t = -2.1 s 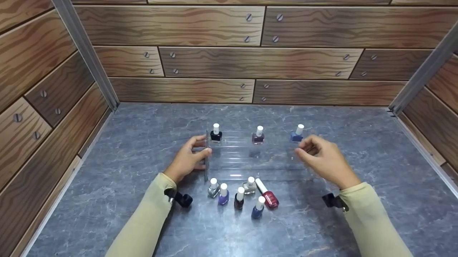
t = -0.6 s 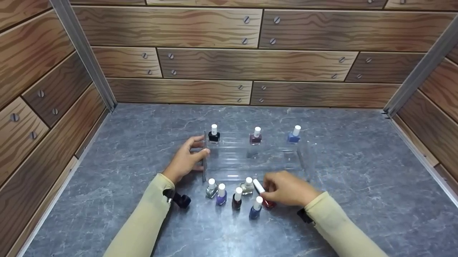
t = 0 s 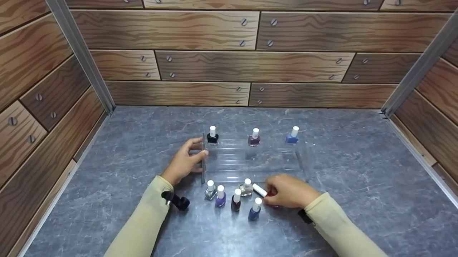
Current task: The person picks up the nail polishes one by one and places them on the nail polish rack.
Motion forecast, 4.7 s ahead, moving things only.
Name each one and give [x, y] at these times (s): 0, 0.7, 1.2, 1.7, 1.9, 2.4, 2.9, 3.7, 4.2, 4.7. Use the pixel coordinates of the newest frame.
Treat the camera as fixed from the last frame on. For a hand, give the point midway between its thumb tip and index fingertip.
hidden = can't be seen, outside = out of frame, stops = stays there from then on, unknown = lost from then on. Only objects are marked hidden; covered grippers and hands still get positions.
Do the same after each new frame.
red nail polish bottle: [267, 195] [271, 195] [275, 187] [271, 185] [271, 185] [271, 185] [273, 182] [299, 147] stops
right hand: [272, 200] [275, 201] [281, 193] [279, 189] [279, 189] [279, 190] [280, 187] [304, 152] [300, 156] [303, 156]

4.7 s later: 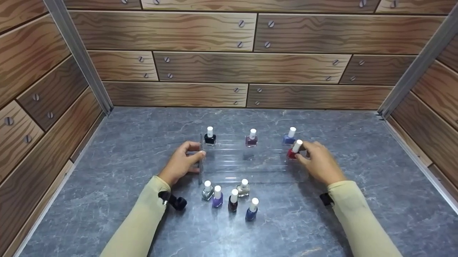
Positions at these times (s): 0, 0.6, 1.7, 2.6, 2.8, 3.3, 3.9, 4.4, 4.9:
right hand: [301, 157] [300, 156] [317, 153] [265, 199] [264, 204] [260, 208] stops

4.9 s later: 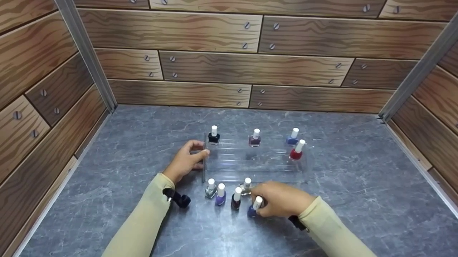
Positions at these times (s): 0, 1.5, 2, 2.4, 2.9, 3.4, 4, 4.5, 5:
navy blue nail polish bottle: [255, 208] [251, 210] [252, 199] [265, 156] [269, 138] [262, 147] [258, 149] stops
right hand: [263, 210] [261, 212] [258, 204] [268, 162] [274, 144] [268, 152] [265, 154] stops

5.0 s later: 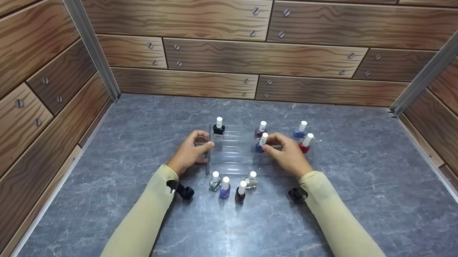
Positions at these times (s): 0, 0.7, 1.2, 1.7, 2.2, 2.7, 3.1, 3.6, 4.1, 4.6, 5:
right hand: [269, 148] [290, 154] [290, 162] [284, 168] [274, 177] [261, 183] [257, 182] [262, 188] stops

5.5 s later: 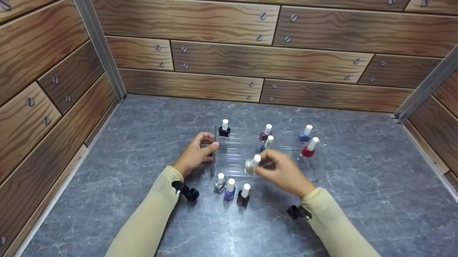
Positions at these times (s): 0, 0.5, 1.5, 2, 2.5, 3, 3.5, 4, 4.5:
clear nail polish bottle: [252, 164] [234, 144] [224, 145] stops
right hand: [259, 171] [242, 150] [232, 150] [231, 151] [249, 149] [301, 158] [301, 167] [296, 172] [289, 178]

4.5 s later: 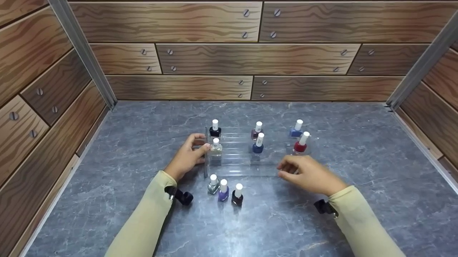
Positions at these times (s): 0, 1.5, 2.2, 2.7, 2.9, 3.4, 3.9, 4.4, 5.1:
dark maroon nail polish bottle: [238, 196] [237, 197] [241, 195] [243, 194] [244, 195] [242, 193] [242, 190] [250, 181] [298, 156]
right hand: [283, 175] [242, 198] [247, 196] [248, 198] [249, 198] [251, 195] [252, 195] [260, 187] [304, 163]

